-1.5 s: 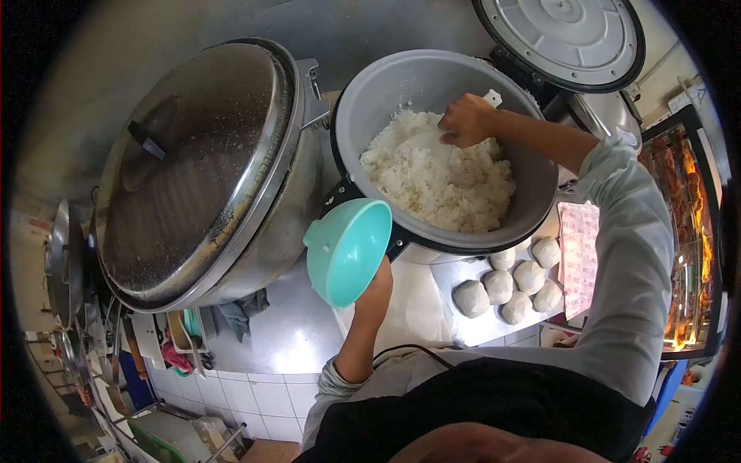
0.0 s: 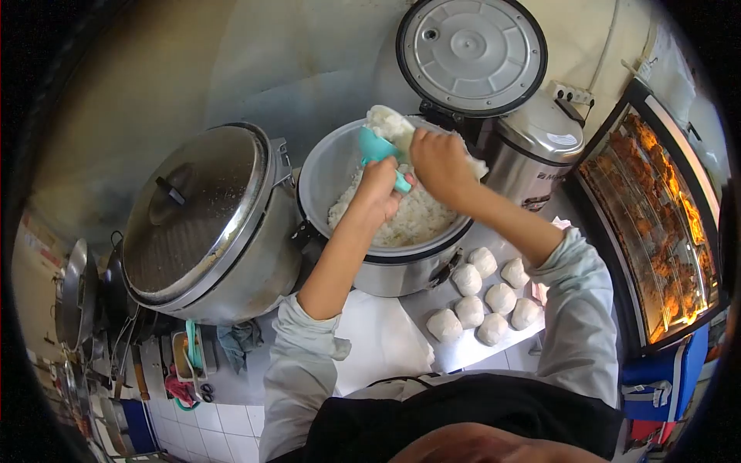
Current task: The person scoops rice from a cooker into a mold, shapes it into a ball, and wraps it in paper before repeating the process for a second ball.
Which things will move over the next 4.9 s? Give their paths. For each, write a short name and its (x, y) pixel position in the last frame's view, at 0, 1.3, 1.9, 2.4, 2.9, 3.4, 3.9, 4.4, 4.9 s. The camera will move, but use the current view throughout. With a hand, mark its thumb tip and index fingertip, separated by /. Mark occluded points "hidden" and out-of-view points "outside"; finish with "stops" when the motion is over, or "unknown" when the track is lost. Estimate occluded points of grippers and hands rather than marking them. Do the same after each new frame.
teal plastic rice mold scoop: (380, 150) (374, 162) (365, 162) (374, 175) (381, 189) (344, 181) (304, 312) (368, 357) (317, 345)
white slotted rice paddle: (405, 133) (409, 137) (392, 120) (412, 110) (410, 102) (406, 154) (427, 224) (413, 219) (413, 219)
molded ball of white rice: (386, 123) (374, 132) (369, 146) (374, 151) (381, 167) (339, 158) (298, 294) (341, 333) (370, 356)
left hand: (401, 164)/(397, 157) (374, 181)/(376, 180) (362, 198)/(372, 189) (368, 219)/(381, 205) (376, 226)/(383, 218) (347, 223)/(363, 203) (294, 342)/(319, 327) (358, 381)/(357, 361) (320, 371)/(303, 358)
right hand: (418, 162)/(430, 155) (441, 157)/(447, 167) (433, 124)/(436, 143) (419, 131)/(444, 127) (430, 124)/(445, 120) (430, 183)/(447, 184) (440, 195)/(453, 186) (454, 297)/(458, 295) (416, 385)/(408, 373)

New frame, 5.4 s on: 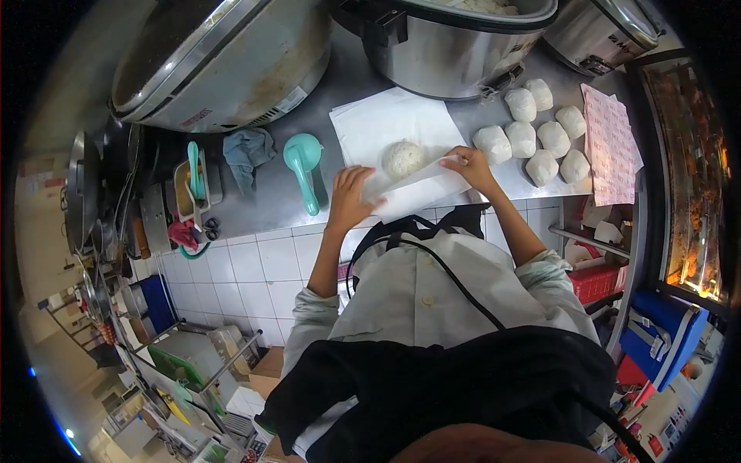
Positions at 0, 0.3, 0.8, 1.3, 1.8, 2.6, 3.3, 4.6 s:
white wrapping paper sheet: (401, 156) (403, 158) (407, 160) (406, 160) (410, 164) (409, 166) (406, 167) (501, 181)
left hand: (380, 195)/(370, 166) (364, 204)/(369, 202) (360, 166)/(359, 163) (396, 202)/(408, 187) (398, 200)/(407, 186) (382, 176)/(379, 163) (384, 180)/(385, 158) (464, 194)/(455, 144)
right hand: (444, 163)/(447, 160) (447, 193)/(448, 190) (442, 176)/(444, 175) (416, 118)/(417, 102) (416, 186)/(406, 176) (432, 179)/(436, 172) (427, 174)/(427, 160) (496, 170)/(519, 185)

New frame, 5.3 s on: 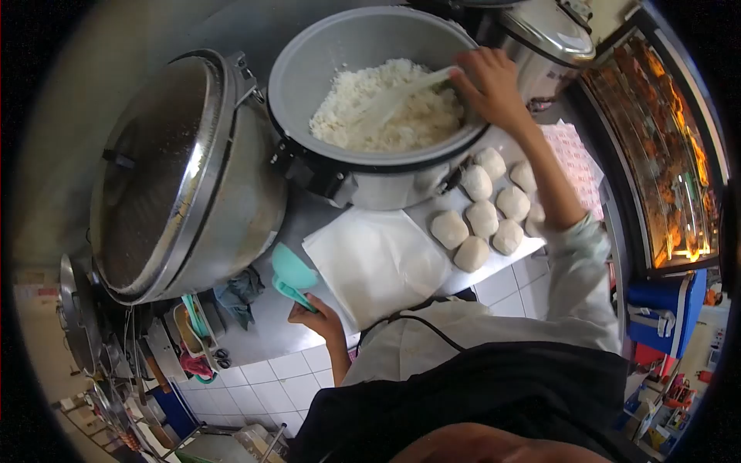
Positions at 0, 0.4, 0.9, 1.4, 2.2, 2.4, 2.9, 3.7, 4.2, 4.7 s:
teal plastic rice mold scoop: (293, 272) (264, 153) (248, 101) (244, 103) (266, 75) (282, 69) (348, 40) (350, 58) (332, 66) (315, 66)
white slotted rice paddle: (396, 98) (383, 98) (375, 56) (361, 89) (405, 87) (418, 61) (385, 37) (388, 40) (436, 27) (384, 124)
molded ball of white rice: hidden hidden hidden hidden hidden (393, 58) (355, 6) (358, 17) (339, 41) (315, 38)
left hand: (310, 295)/(301, 303) (273, 182)/(254, 181) (267, 141)/(252, 140) (263, 141)/(250, 141) (274, 126)/(264, 123) (291, 122)/(276, 114) (372, 68)/(360, 62) (383, 89)/(380, 86) (331, 99)/(334, 101) (304, 105)/(315, 109)
right hand: (462, 69)/(467, 55) (397, 73)/(416, 73) (379, 42)/(389, 38) (364, 83)/(375, 77) (410, 80)/(418, 85) (443, 53)/(448, 63) (421, 82)/(426, 56) (430, 67)/(441, 78) (481, 47)/(484, 54) (408, 110)/(411, 102)

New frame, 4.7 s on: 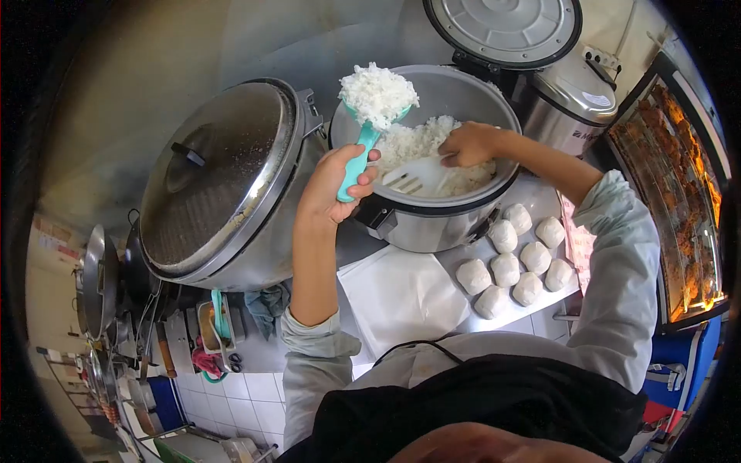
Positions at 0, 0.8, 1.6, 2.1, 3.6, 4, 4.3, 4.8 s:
teal plastic rice mold scoop: (374, 116) (402, 124) (405, 105) (398, 102) (397, 109) (385, 114) (409, 116) (424, 136)
white slotted rice paddle: (425, 174) (464, 43) (451, 65) (438, 71) (497, 111) (492, 137) (513, 115) (494, 92)
molded ball of white rice: (377, 94) (407, 99) (406, 88) (391, 89) (391, 90) (375, 93) (403, 94) (423, 110)
left hand: (364, 147)/(372, 152) (400, 150)/(409, 153) (411, 146)/(413, 141) (410, 148)/(412, 137) (393, 141)/(411, 144) (388, 143)/(406, 147) (412, 141)/(417, 142) (415, 161)/(422, 162)
right hand: (446, 162)/(449, 155) (499, 67)/(506, 78) (467, 80)/(480, 104) (461, 95)/(463, 98) (512, 131)/(532, 146) (511, 143)/(530, 153) (519, 136)/(543, 127) (491, 102)/(517, 93)

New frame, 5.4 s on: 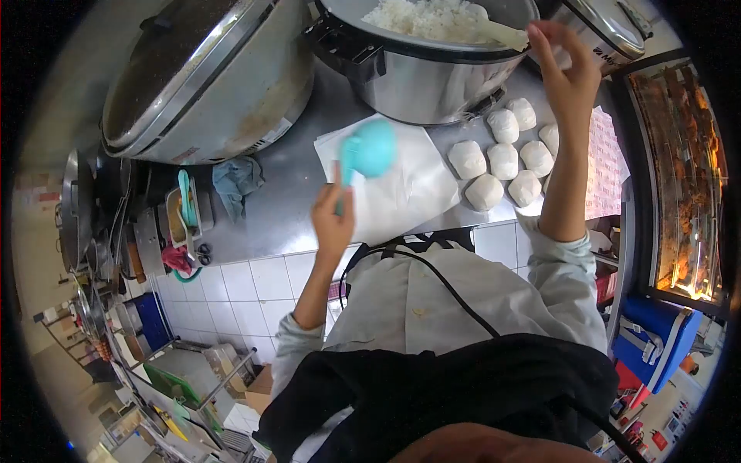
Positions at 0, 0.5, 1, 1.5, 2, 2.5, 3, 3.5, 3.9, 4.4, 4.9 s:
teal plastic rice mold scoop: (368, 150) (390, 180) (298, 168) (276, 178) stops
molded ball of white rice: hidden hidden (389, 177) (389, 177) (389, 177) (389, 177) (375, 201) stops
left hand: (348, 189)/(346, 168) (371, 209)/(379, 186) (294, 200)/(282, 184) (343, 221)/(340, 205) (369, 232)/(366, 230) (371, 228)/(367, 222) (336, 242)/(338, 241) (331, 206)/(327, 205) (376, 239)/(387, 222) (375, 229)/(388, 212) (362, 211)/(342, 188)
right hand: (529, 32)/(533, 23) (486, 148)/(484, 143) (408, 238)/(403, 229) (403, 241)/(396, 229) (398, 237)/(396, 229) (390, 227)/(396, 220) (438, 231)/(433, 226) (426, 202)/(433, 210) (383, 159)/(388, 140) (394, 201)/(375, 189) (383, 154)/(377, 142)

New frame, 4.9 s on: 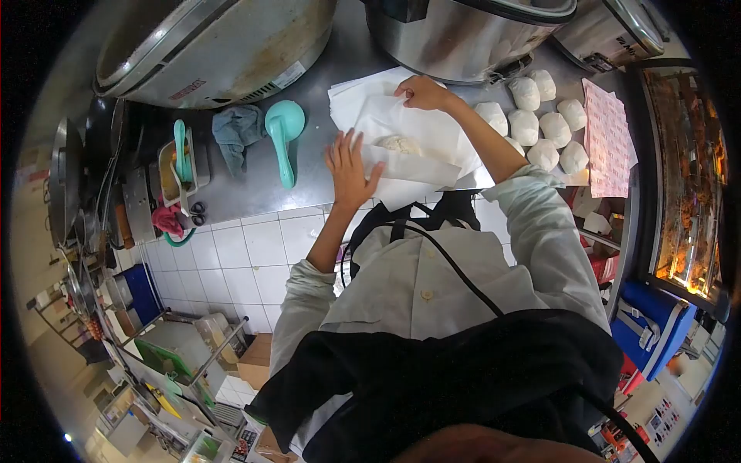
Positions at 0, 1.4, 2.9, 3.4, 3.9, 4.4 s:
left hand: (380, 162)/(361, 135) (342, 136)/(327, 126) (394, 183)/(402, 167) (376, 180)/(370, 158) (370, 147)/(359, 135) (374, 164)/(371, 147)
right hand: (403, 106)/(397, 94) (395, 108)/(389, 99) (414, 166)/(392, 153) (421, 184)/(413, 162) (416, 144)/(432, 126) (416, 152)/(414, 139)

